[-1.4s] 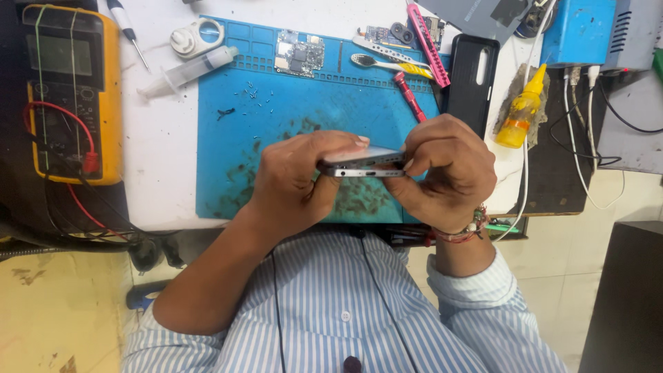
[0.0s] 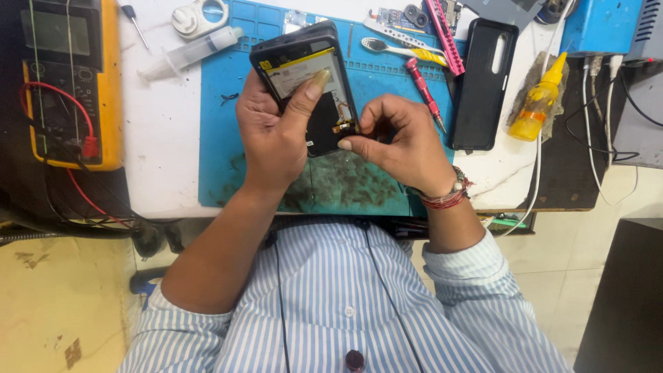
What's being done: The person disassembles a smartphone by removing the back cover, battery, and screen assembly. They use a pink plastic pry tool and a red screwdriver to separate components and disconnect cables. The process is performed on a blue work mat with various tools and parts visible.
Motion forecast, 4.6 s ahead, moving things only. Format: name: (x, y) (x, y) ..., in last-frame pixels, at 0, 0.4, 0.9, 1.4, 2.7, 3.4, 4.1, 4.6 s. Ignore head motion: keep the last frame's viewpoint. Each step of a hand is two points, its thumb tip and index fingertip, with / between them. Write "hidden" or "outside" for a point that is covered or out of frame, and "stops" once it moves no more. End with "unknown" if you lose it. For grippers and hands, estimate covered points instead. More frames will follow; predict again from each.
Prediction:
opened smartphone: (307, 91) (299, 79) (293, 73) (289, 75) (304, 91) (288, 109) (304, 127) (310, 130)
left hand: (318, 84)/(308, 68) (300, 73)/(292, 59) (275, 64)/(264, 41) (267, 61)/(263, 49) (336, 134)/(314, 73) (309, 130)/(309, 73) (336, 145)/(337, 104) (339, 147)/(340, 109)
right hand: (346, 144)/(366, 131) (350, 142)/(372, 125) (353, 122)/(372, 123) (340, 124)/(360, 129) (347, 170)/(356, 150) (351, 155)/(370, 141) (354, 170)/(362, 166) (348, 166)/(362, 166)

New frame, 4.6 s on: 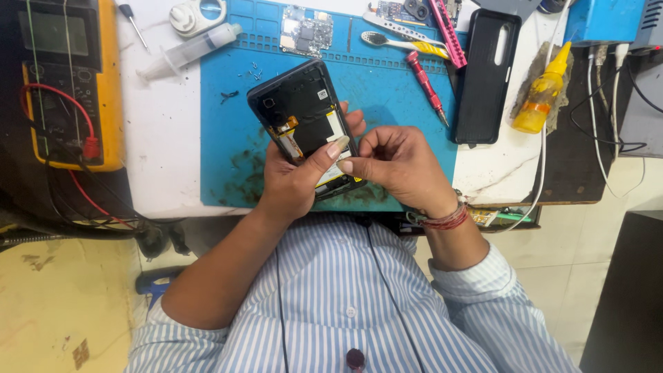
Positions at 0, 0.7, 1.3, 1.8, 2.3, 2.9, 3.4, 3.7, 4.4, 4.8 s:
opened smartphone: (307, 128) (316, 133) (324, 130) (331, 133) (313, 123) (300, 138) (290, 139) (294, 142) (318, 170) (318, 169)
pink pry tool: (448, 31) (448, 31) (448, 31) (448, 31) (448, 31) (448, 31) (446, 55) (412, 126) (408, 154) (406, 157)
left hand: (335, 146)/(336, 107) (342, 154)/(345, 120) (345, 154)/(353, 133) (352, 157)/(357, 143) (279, 138)/(338, 108) (226, 127)/(267, 63) (211, 118)/(283, 68) (246, 118)/(292, 81) (305, 130)/(324, 116) (305, 127)/(319, 117)
right hand: (346, 165)/(360, 164) (355, 158)/(359, 144) (348, 139)/(363, 133) (353, 131)/(365, 130) (333, 155)/(351, 99) (397, 94)/(415, 65) (457, 19)/(441, 11) (392, 125)/(396, 110) (377, 143)/(371, 120) (374, 145)/(368, 122)

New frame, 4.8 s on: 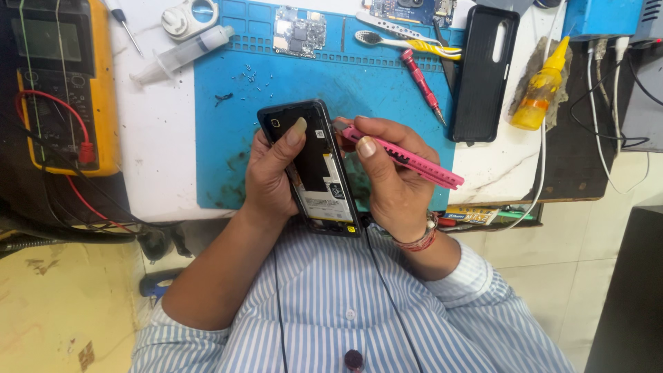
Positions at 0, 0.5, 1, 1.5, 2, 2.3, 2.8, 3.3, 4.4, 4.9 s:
opened smartphone: (311, 168) (313, 168) (317, 164) (330, 146) (326, 119) (301, 109) (311, 135) (330, 154) stops
pink pry tool: (400, 154) (401, 158) (428, 121) (411, 81) (407, 32) (401, 28) hidden hidden hidden hidden
left hand: (298, 126)/(312, 116) (303, 130)/(320, 122) (310, 122)/(324, 117) (334, 97)/(347, 92) (335, 73)/(346, 65) (305, 58)/(312, 53) (233, 63)/(323, 65) (285, 74)/(351, 83) (282, 75)/(355, 95) (285, 73)/(350, 92)
right hand: (366, 143)/(360, 119) (363, 141)/(357, 128) (403, 114)/(382, 107) (363, 113)/(377, 90) (366, 76)/(366, 57) (369, 61)/(366, 52) (380, 25)/(389, 13) (283, 45)/(306, 75) (326, 119)/(349, 86) (327, 112)/(362, 85)

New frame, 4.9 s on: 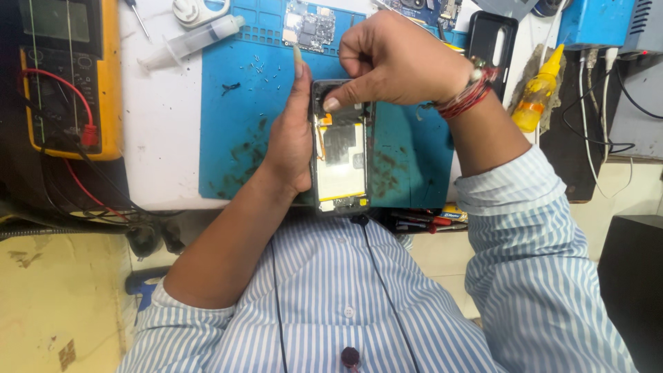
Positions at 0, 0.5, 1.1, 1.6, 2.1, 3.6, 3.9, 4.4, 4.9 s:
opened smartphone: (341, 147) (336, 139) (350, 151) (350, 143) (347, 142) (342, 135) (335, 131) (341, 137) (339, 137)
red screwdriver: (437, 72) (437, 72) (437, 72) (437, 72) (437, 72) (426, 75) (446, 68) (479, 108) (414, 110)
black phone frame: hidden hidden hidden (349, 141) (329, 82) stops
left hand: (297, 66)/(359, 88) (279, 57)/(349, 57) (421, 106)/(366, 104) (339, 186)/(327, 121) (297, 110)/(278, 68) (344, 176)/(346, 159) (330, 171)/(336, 156) (341, 169)/(323, 124) (342, 172)/(318, 120)
right hand: (337, 106)/(371, 82) (354, 99)/(370, 32) (410, 150)/(423, 123) (406, 152)/(422, 130) (413, 154)/(425, 135) (433, 97)/(441, 82) (451, 90)/(456, 67) (455, 119)/(441, 109) (412, 127)/(394, 115)

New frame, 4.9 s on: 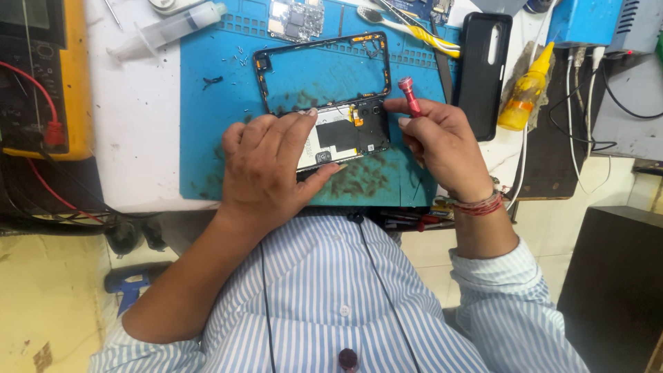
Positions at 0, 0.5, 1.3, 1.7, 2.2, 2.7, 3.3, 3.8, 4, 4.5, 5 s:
red screwdriver: (412, 106) (396, 96) (404, 79) (407, 83) (414, 89) (413, 88) (372, 123) (334, 130) (330, 137) (417, 117) (422, 123)
black phone frame: (322, 73) (324, 74) (337, 70) (329, 73) stops
black motherboard cover: (358, 127) (358, 127) (358, 127) (358, 127) (358, 127) (358, 127) (358, 127) (367, 116) (368, 118) (372, 128) (385, 130)
left hand: (334, 170)/(309, 114) (335, 168)/(311, 117) (335, 170)/(308, 140) (335, 168)/(312, 135) (335, 168)/(310, 144) (333, 169)/(309, 141) (333, 167)/(311, 140) (324, 169)/(310, 141) (323, 171)/(310, 140) (334, 169)/(315, 138) (350, 180)/(350, 151)
right hand: (406, 123)/(387, 110) (396, 108)/(393, 101) (399, 96)/(388, 106) (392, 98)/(385, 103) (394, 99)/(385, 102) (392, 102)/(387, 102) (339, 140)/(370, 118) (329, 146)/(341, 125) (328, 148)/(337, 129) (385, 124)/(403, 122) (404, 128)/(416, 123)

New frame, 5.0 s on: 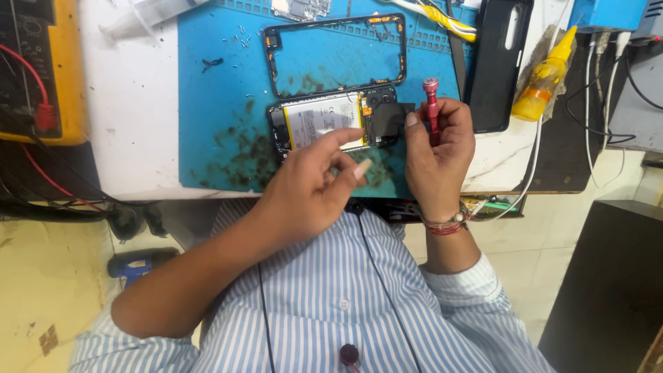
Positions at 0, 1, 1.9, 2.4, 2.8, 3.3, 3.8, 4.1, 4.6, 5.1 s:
red screwdriver: (432, 112) (423, 117) (436, 125) (485, 89) (377, 102) (369, 91) (387, 137) (379, 143) (374, 135) (390, 147)
black motherboard cover: (392, 119) (392, 120) (422, 109) (440, 10) stops
left hand: (354, 172)/(354, 140) (352, 151)/(361, 124) (396, 175)/(411, 124) (331, 168)/(332, 145) (335, 165)/(326, 145) (333, 163)/(329, 145) (334, 163)/(328, 144) (335, 164)/(328, 126) (336, 163)/(326, 121) (336, 164)/(325, 120)
right hand: (412, 117)/(425, 111) (406, 121)/(416, 115) (412, 131)/(430, 115) (457, 87)/(464, 77) (374, 110)/(374, 96) (365, 108)/(371, 98) (378, 145)/(381, 130) (381, 152)/(374, 137) (374, 147)/(376, 135) (384, 153)/(378, 136)

